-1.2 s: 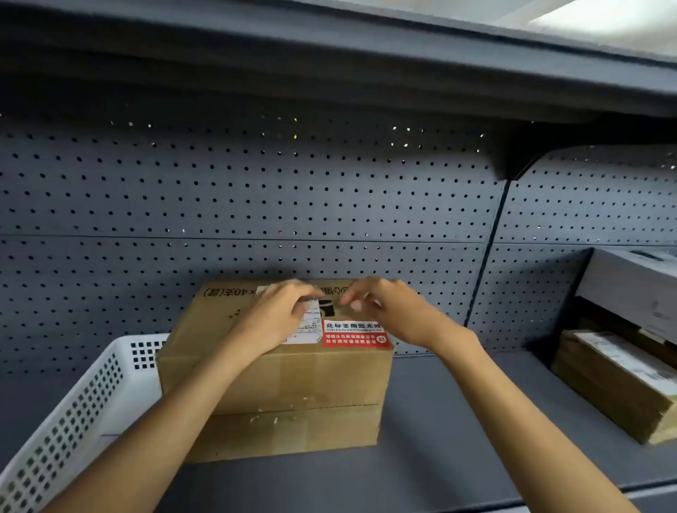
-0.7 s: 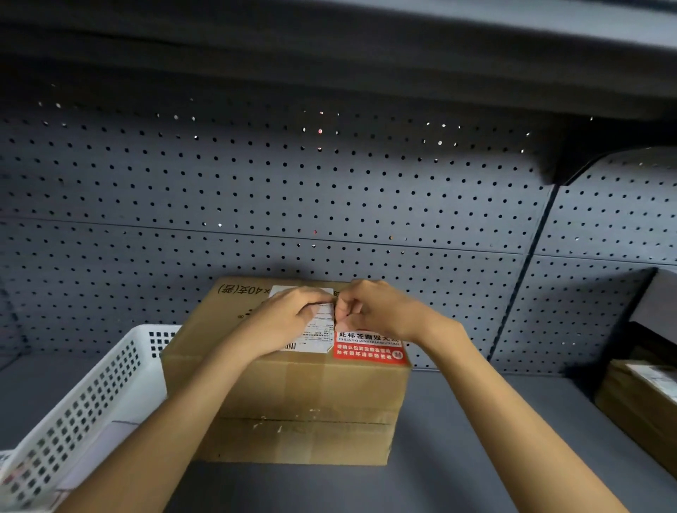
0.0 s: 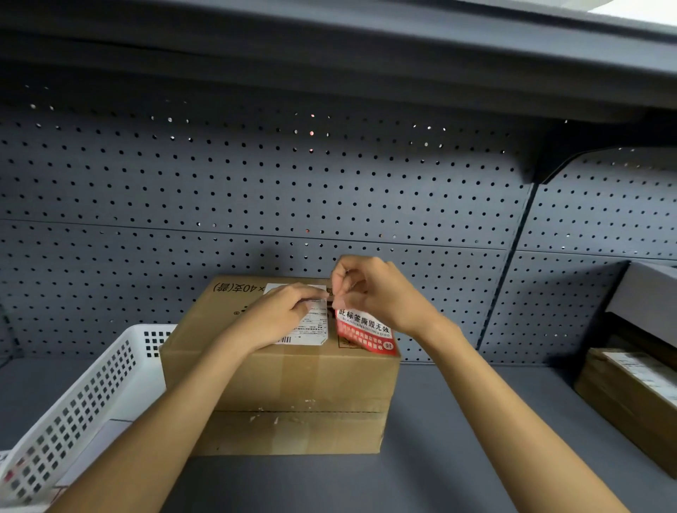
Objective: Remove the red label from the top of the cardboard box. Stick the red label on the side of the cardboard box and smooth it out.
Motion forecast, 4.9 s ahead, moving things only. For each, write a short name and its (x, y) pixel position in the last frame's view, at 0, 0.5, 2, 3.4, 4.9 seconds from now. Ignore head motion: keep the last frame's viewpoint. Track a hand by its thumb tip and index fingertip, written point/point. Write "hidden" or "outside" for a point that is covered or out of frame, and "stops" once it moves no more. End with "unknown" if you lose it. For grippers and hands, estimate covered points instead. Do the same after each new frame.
red and white label: (366, 332) (351, 320) (287, 425) (284, 413) (292, 410)
left hand: (312, 301)/(331, 294) (306, 270)/(322, 265) (261, 402)/(257, 409) (283, 390)/(263, 375) (267, 422)/(266, 429)
right hand: (344, 304)/(339, 297) (327, 288)/(323, 273) (315, 410)/(323, 415) (310, 400)/(317, 425) (319, 414)/(318, 427)

